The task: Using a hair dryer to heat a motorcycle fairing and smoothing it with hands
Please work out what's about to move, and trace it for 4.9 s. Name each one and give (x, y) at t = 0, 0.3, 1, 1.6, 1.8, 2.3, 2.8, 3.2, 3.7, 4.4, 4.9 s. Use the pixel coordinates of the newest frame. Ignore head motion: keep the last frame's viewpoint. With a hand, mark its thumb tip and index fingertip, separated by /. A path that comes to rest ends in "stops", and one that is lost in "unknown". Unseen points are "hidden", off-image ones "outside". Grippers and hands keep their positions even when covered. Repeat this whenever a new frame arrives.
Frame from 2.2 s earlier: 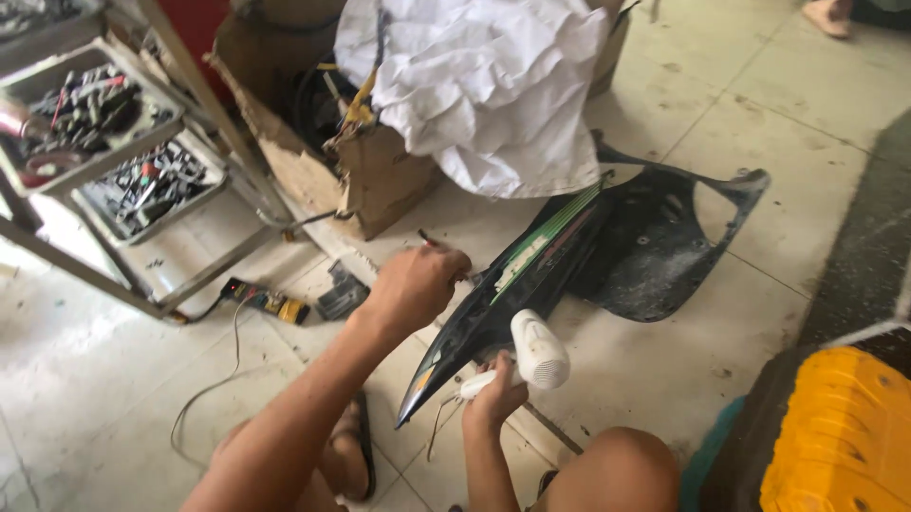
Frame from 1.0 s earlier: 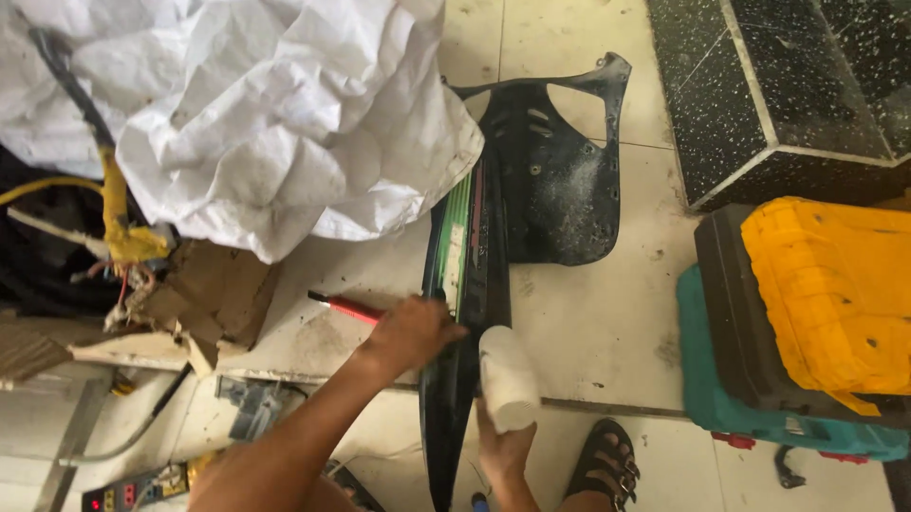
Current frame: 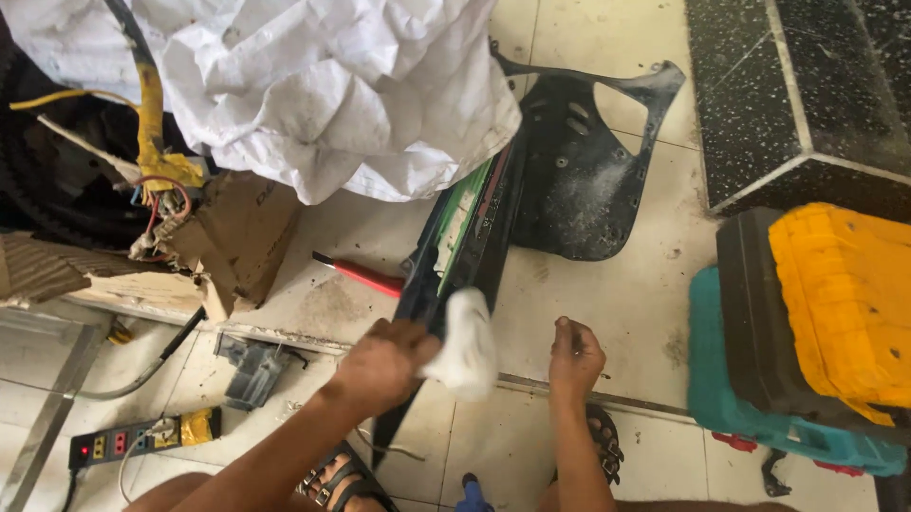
white hair dryer: (467, 346) (474, 346) (473, 356) (478, 350) (481, 347) (434, 248) stops
long black fairing with green stripe: (453, 270) (453, 270) (453, 270) (470, 255) (467, 259) (421, 284) (371, 302) (378, 305) (369, 306) (381, 300) (365, 304)
left hand: (411, 376)/(422, 354) (429, 347)/(435, 349) (427, 368)/(436, 352) (434, 360)/(438, 347) (440, 362)/(438, 343) (438, 285)/(417, 278) (437, 290)/(414, 282) (435, 297)/(414, 288) (438, 294)/(416, 284) stops
right hand: (563, 322)/(557, 326) (544, 324)/(540, 327) (510, 321)/(510, 312) (501, 338)/(507, 319) (503, 342)/(508, 334) (480, 342)/(479, 326) (483, 323)/(479, 318) (491, 325)/(488, 319) (488, 325)/(488, 321) (497, 328)/(495, 320) (496, 328)/(493, 323)

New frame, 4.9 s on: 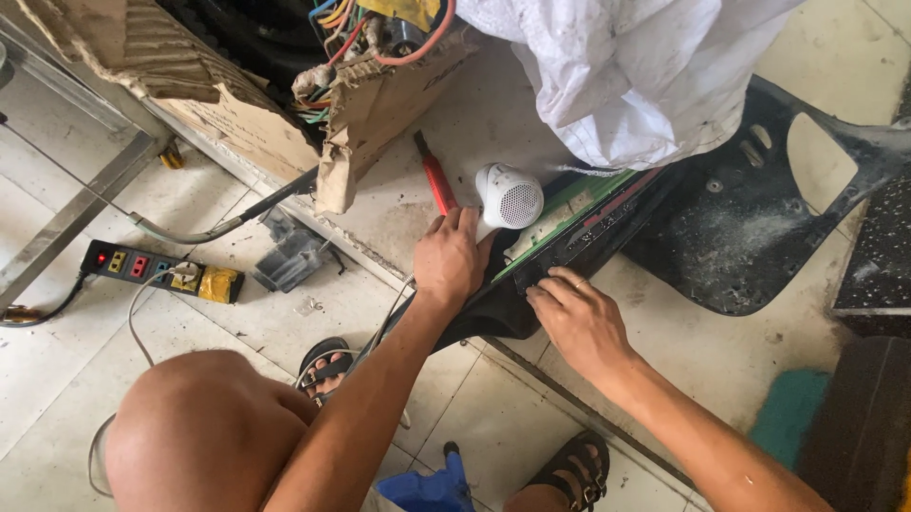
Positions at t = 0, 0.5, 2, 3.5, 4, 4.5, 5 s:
right hand: (536, 300)/(533, 293) (530, 294)/(532, 280) (528, 289)/(528, 279) (543, 293)/(536, 286) (529, 294)/(532, 291) (521, 289)/(524, 286) (542, 287)/(523, 276)

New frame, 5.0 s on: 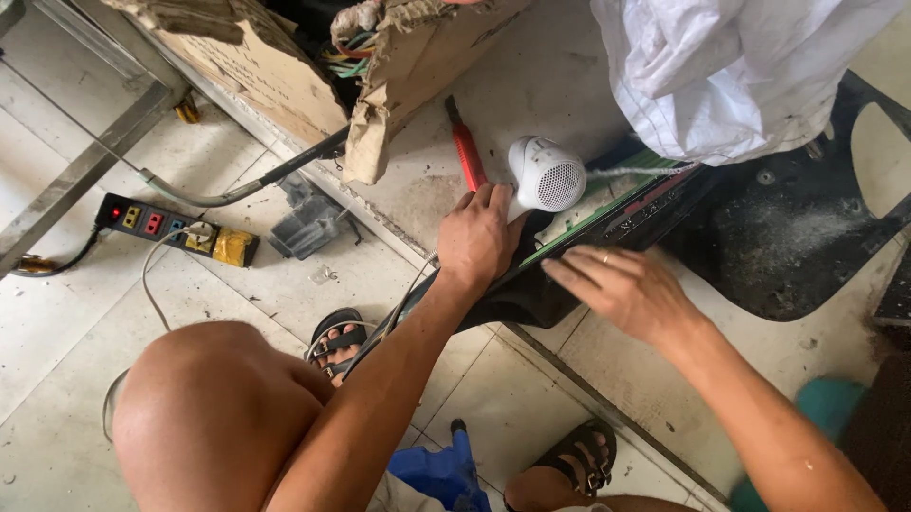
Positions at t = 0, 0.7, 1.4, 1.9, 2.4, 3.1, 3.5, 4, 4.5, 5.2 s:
right hand: (569, 271)/(550, 259) (550, 279)/(521, 282) (550, 275)/(533, 282) (564, 272)/(557, 271) (567, 281)/(567, 274) (554, 270)/(561, 269) stops

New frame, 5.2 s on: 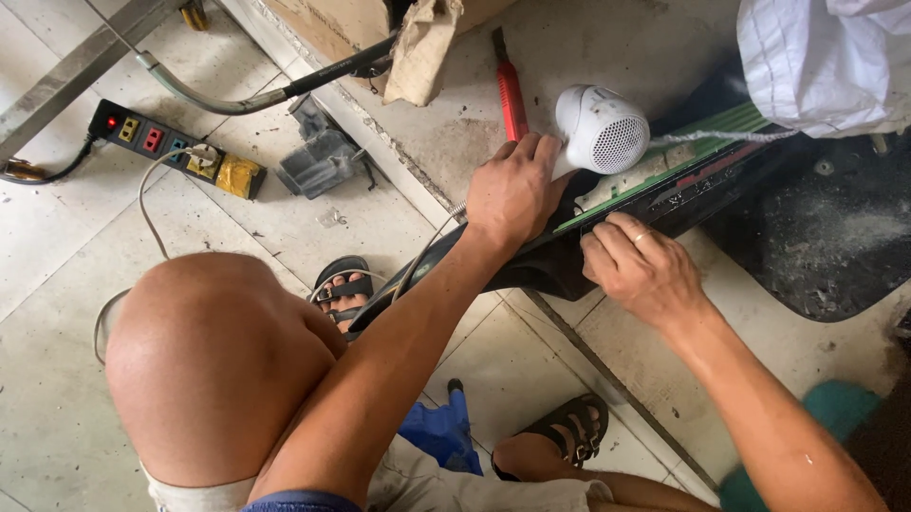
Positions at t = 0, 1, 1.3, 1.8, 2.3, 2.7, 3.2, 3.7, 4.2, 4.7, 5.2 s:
white hair dryer: (602, 131) (552, 195) (509, 236) (515, 235) (519, 225) (520, 218) (546, 204) (541, 204) (537, 203) (542, 210) (543, 213)
long black fairing with green stripe: (604, 203) (615, 181) (604, 184) (608, 188) (617, 184) (619, 179) (635, 171) (630, 166) (636, 167) (642, 172) (629, 173)
left hand: (562, 178)/(547, 153) (533, 238)/(513, 213) (496, 287)/(490, 258) (500, 282)/(501, 261) (507, 273)/(505, 249) (513, 257)/(506, 256) (543, 242)/(535, 236) (536, 241)/(525, 239) (533, 241)/(521, 240) (537, 246)/(523, 244) (540, 250)/(526, 252)
right hand: (585, 241)/(596, 240) (595, 238)/(621, 199) (596, 243)/(629, 197) (594, 248)/(630, 203) (596, 243)/(635, 198) (594, 248)/(610, 227) (588, 252)/(596, 234) (581, 259)/(571, 255) (587, 255)/(575, 251) (580, 255)/(573, 253) (576, 250)/(570, 244)

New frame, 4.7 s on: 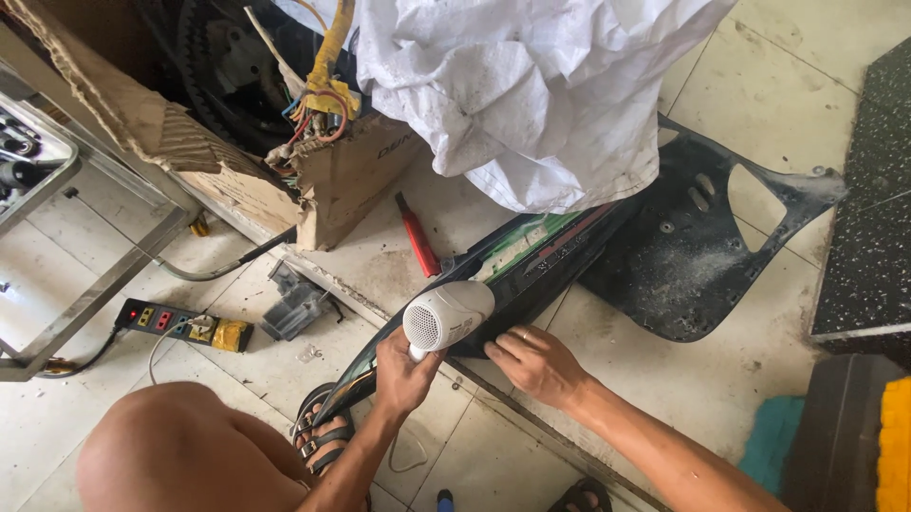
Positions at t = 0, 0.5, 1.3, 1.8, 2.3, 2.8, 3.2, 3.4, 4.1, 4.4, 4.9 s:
white hair dryer: (447, 316) (445, 318) (438, 313) (436, 319) (436, 321) (443, 322) (449, 330) (452, 334) (433, 325) (442, 324) (442, 334)
long black fairing with green stripe: (515, 274) (515, 278) (498, 275) (505, 279) (504, 276) (505, 275) (503, 276) (503, 276) (510, 291) (517, 284) (517, 293)
left hand: (449, 344)/(440, 345) (449, 346)/(440, 350) (443, 347)/(438, 349) (439, 351)/(432, 354) (439, 351)/(431, 356) (442, 357)/(432, 363) (443, 364)/(441, 359) (444, 366)/(445, 355) (441, 352)/(435, 360) (445, 359)/(441, 346) (442, 364)/(435, 369)
right hand: (496, 348)/(490, 348) (501, 347)/(494, 343) (489, 315)/(488, 311) (512, 319)/(512, 312) (497, 311)/(494, 301) (514, 300)/(506, 288) (563, 270)/(583, 299) (542, 293)/(551, 296) (509, 323)/(507, 321) (517, 316)/(519, 314) (527, 333)/(527, 324)

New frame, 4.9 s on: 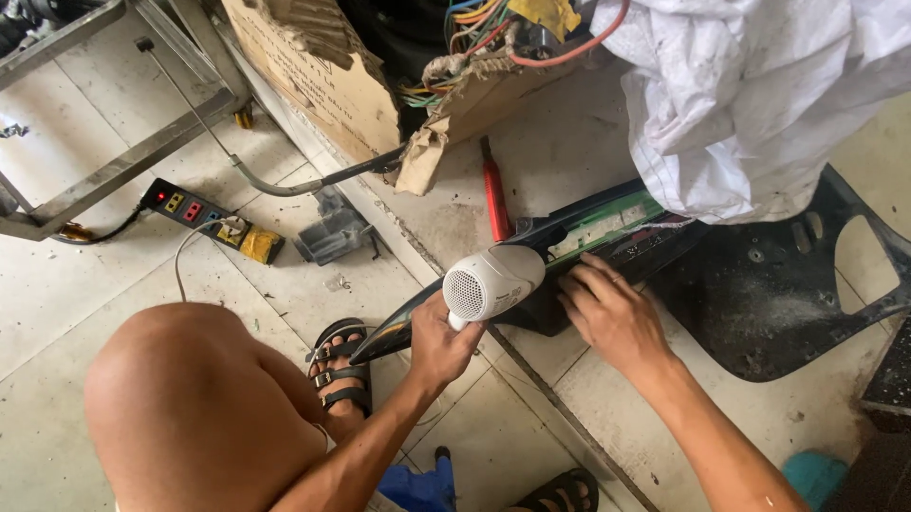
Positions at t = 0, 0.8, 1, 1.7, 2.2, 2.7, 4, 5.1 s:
white hair dryer: (492, 283) (505, 294) (505, 294) (505, 297) (510, 301) (512, 301) (510, 303) (509, 293)
left hand: (487, 316)/(477, 319) (496, 321)/(481, 324) (499, 323)/(483, 326) (498, 322)/(481, 326) (505, 330)/(483, 335) (505, 328)/(483, 337) (501, 328)/(487, 336) (497, 327)/(486, 329)
right hand: (567, 296)/(569, 287) (572, 277)/(571, 254) (574, 284)/(570, 272) (569, 291)/(569, 284) (573, 298)/(576, 281) (576, 304)/(583, 282) (579, 305)/(587, 283) (566, 348)/(577, 359)

